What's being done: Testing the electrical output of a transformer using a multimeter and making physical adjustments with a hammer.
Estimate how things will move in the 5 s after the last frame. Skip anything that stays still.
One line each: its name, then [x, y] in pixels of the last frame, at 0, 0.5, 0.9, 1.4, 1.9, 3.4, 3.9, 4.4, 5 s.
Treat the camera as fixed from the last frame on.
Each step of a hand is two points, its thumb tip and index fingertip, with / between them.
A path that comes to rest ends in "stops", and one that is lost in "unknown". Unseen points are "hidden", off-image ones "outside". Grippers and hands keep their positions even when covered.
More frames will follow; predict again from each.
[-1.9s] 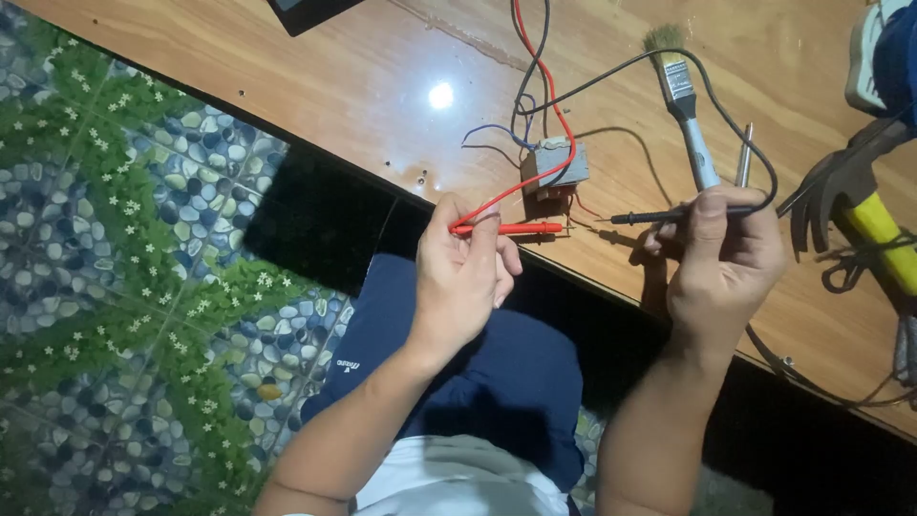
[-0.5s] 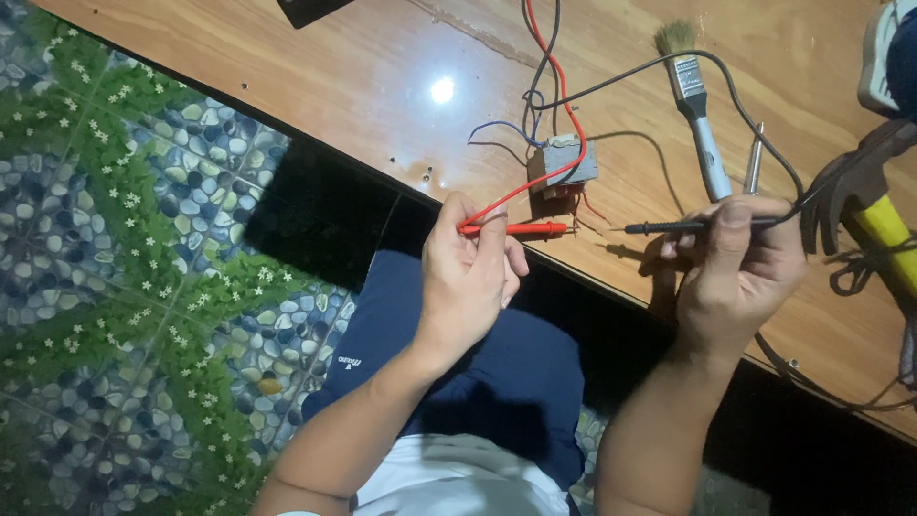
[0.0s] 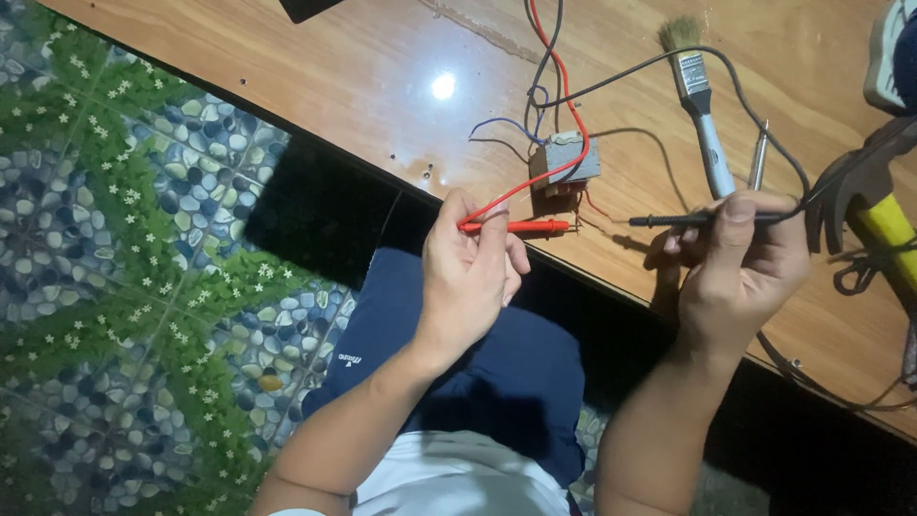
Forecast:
red multimeter probe: [517, 226] [519, 227] [517, 226] [512, 225] [511, 226] [430, 128] [448, 123] [442, 117] [395, 120]
black multimeter probe: [693, 219] [704, 217] [698, 218] [703, 218] [697, 221] [660, 184] [656, 201] [663, 191] [612, 123]
small transformer with red coil: [567, 162] [567, 162] [567, 162] [567, 162] [567, 162] [567, 162] [567, 162] [567, 162] [553, 146]
left hand: [504, 215]/[499, 224] [505, 217]/[500, 223] [502, 216]/[497, 223] [496, 214]/[491, 221] [498, 216]/[490, 224] [399, 102]/[410, 133] [423, 90]/[430, 121] [413, 85]/[425, 112] [361, 91]/[373, 116]
right hand: [742, 198]/[728, 209] [753, 197]/[737, 204] [742, 195]/[728, 209] [750, 196]/[737, 204] [740, 198]/[729, 213] [723, 179]/[688, 176] [717, 199]/[680, 198] [688, 183]/[646, 185] [567, 137]/[587, 116]

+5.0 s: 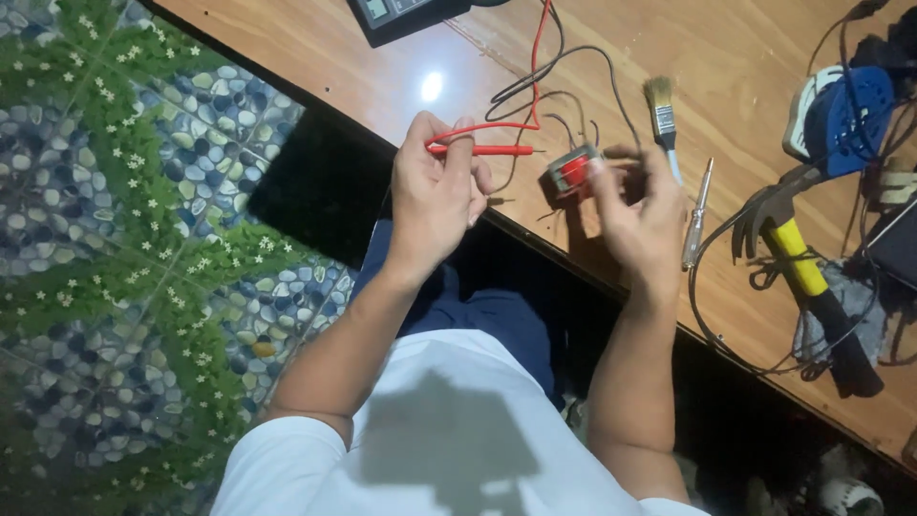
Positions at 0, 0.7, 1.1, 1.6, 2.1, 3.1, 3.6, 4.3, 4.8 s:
red multimeter probe: [483, 149] [503, 184] [523, 189] [541, 195] [543, 196] [545, 202] [546, 201] [552, 208] [552, 211]
black multimeter probe: [625, 162] [638, 189] [700, 231] [648, 236] [646, 242] [645, 248] stops
small transformer with red coil: [573, 171] [586, 188] [600, 193] stops
left hand: [462, 126]/[465, 144] [486, 168]/[487, 176] [506, 172]/[508, 189] [529, 174]/[526, 195] [529, 174]/[528, 196] [533, 180]/[531, 201] [532, 180]/[530, 200] [540, 190]/[538, 209] [546, 196]/[539, 214]
right hand: [591, 168]/[606, 154] [612, 196]/[622, 177] [730, 235]/[690, 206] [685, 241]/[662, 230] [687, 261]/[657, 247] [683, 266]/[655, 250] stops

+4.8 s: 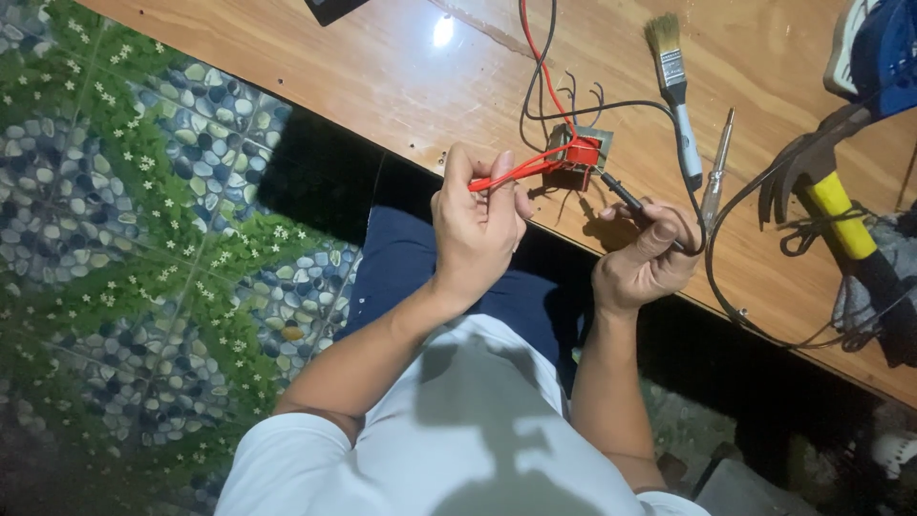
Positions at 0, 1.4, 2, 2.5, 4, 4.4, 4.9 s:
left hand: [507, 159]/[504, 179] [492, 128]/[495, 188] [514, 130]/[512, 193] [511, 136]/[505, 199] [508, 145]/[507, 195] [502, 135]/[500, 192] [508, 131]/[504, 191]
right hand: [677, 226]/[649, 209] [675, 226]/[648, 207] [676, 224]/[647, 207] [676, 229]/[645, 209] [620, 186]/[628, 206] [614, 188]/[604, 192] [617, 188]/[611, 180]

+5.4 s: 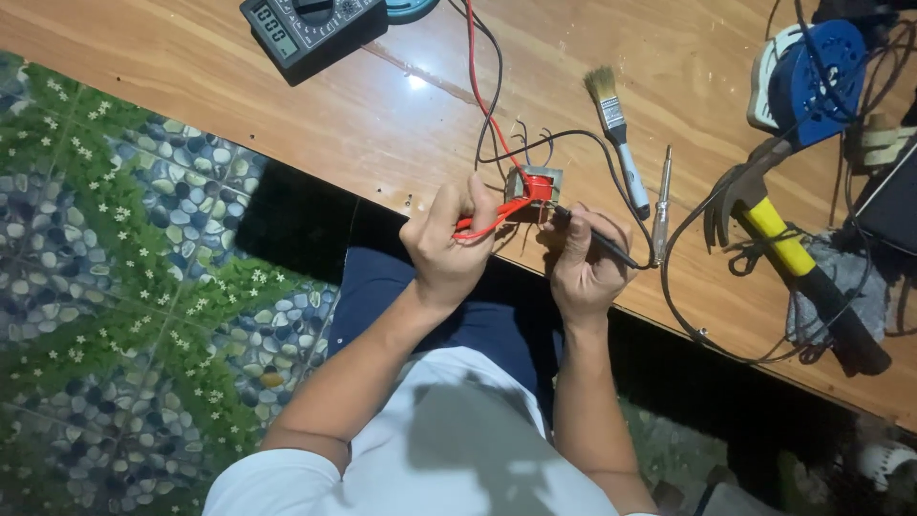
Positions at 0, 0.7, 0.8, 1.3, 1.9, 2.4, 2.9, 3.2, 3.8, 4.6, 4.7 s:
red multimeter probe: [493, 214] [496, 220] [504, 224] [496, 236] [473, 214] [472, 213] [490, 211] [489, 216] stops
black multimeter probe: [595, 236] [615, 251] [628, 255] [550, 259] [657, 231] [614, 234] [604, 233] [605, 235] [606, 239] stops
left hand: [472, 173]/[470, 227] [492, 187]/[471, 226] [500, 191]/[472, 230] [529, 214]/[496, 226] [472, 185]/[488, 211] [469, 188]/[493, 207] [494, 191]/[509, 216] stops
right hand: [577, 217]/[572, 213] [602, 236]/[582, 226] [614, 237]/[588, 228] [526, 231]/[528, 227] [711, 220]/[651, 200] [613, 220]/[592, 214] [591, 217]/[581, 212] [593, 218]/[581, 213] [593, 224]/[583, 216] stops

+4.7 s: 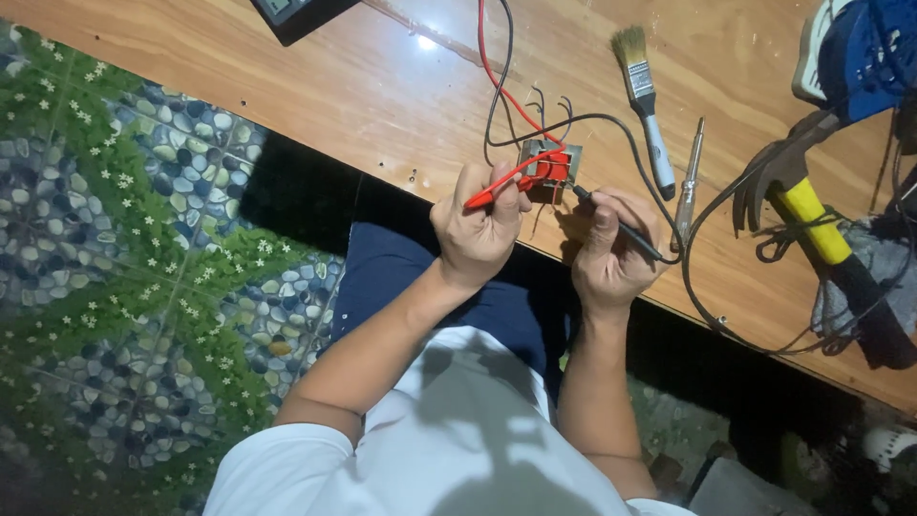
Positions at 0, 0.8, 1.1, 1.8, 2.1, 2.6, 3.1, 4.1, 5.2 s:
left hand: [508, 166]/[521, 187] [511, 168]/[521, 191] [510, 169]/[521, 192] [511, 168]/[522, 201] [511, 170]/[520, 207] [508, 166]/[517, 207] [509, 166]/[519, 207] [506, 168]/[516, 206] [505, 163]/[518, 190]

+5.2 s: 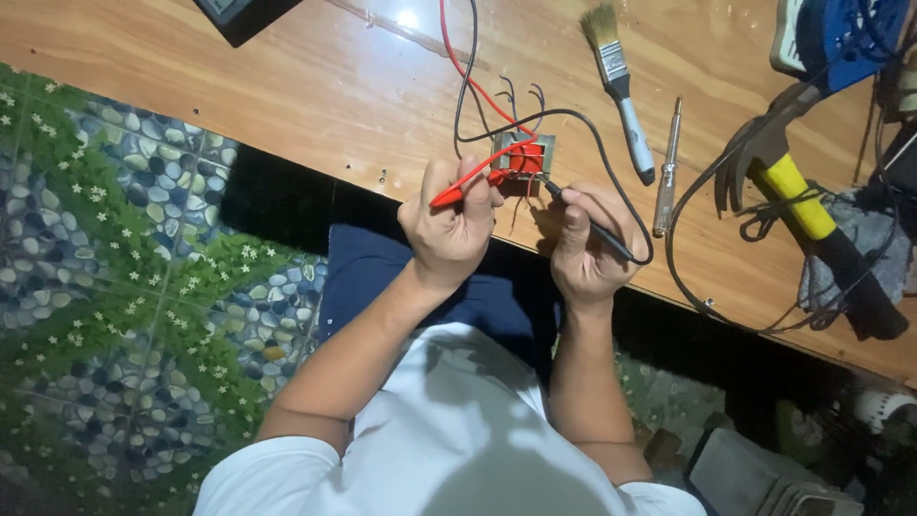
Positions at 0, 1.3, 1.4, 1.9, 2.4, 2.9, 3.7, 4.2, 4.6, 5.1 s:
red multimeter probe: [468, 189] [461, 174] [462, 170] [462, 170] [461, 172] stops
left hand: [474, 159]/[491, 187] [475, 133]/[489, 184] [472, 128]/[489, 181] [475, 131]/[489, 185] [474, 130]/[491, 181] [476, 133]/[493, 181] [472, 143]/[484, 192] stops
right hand: [575, 206]/[567, 189] [563, 186]/[557, 178] [563, 187]/[560, 182] [570, 184]/[562, 178] [565, 185]/[555, 178] [576, 186]/[565, 180] [575, 187]/[565, 178] [576, 191]/[566, 182] stops

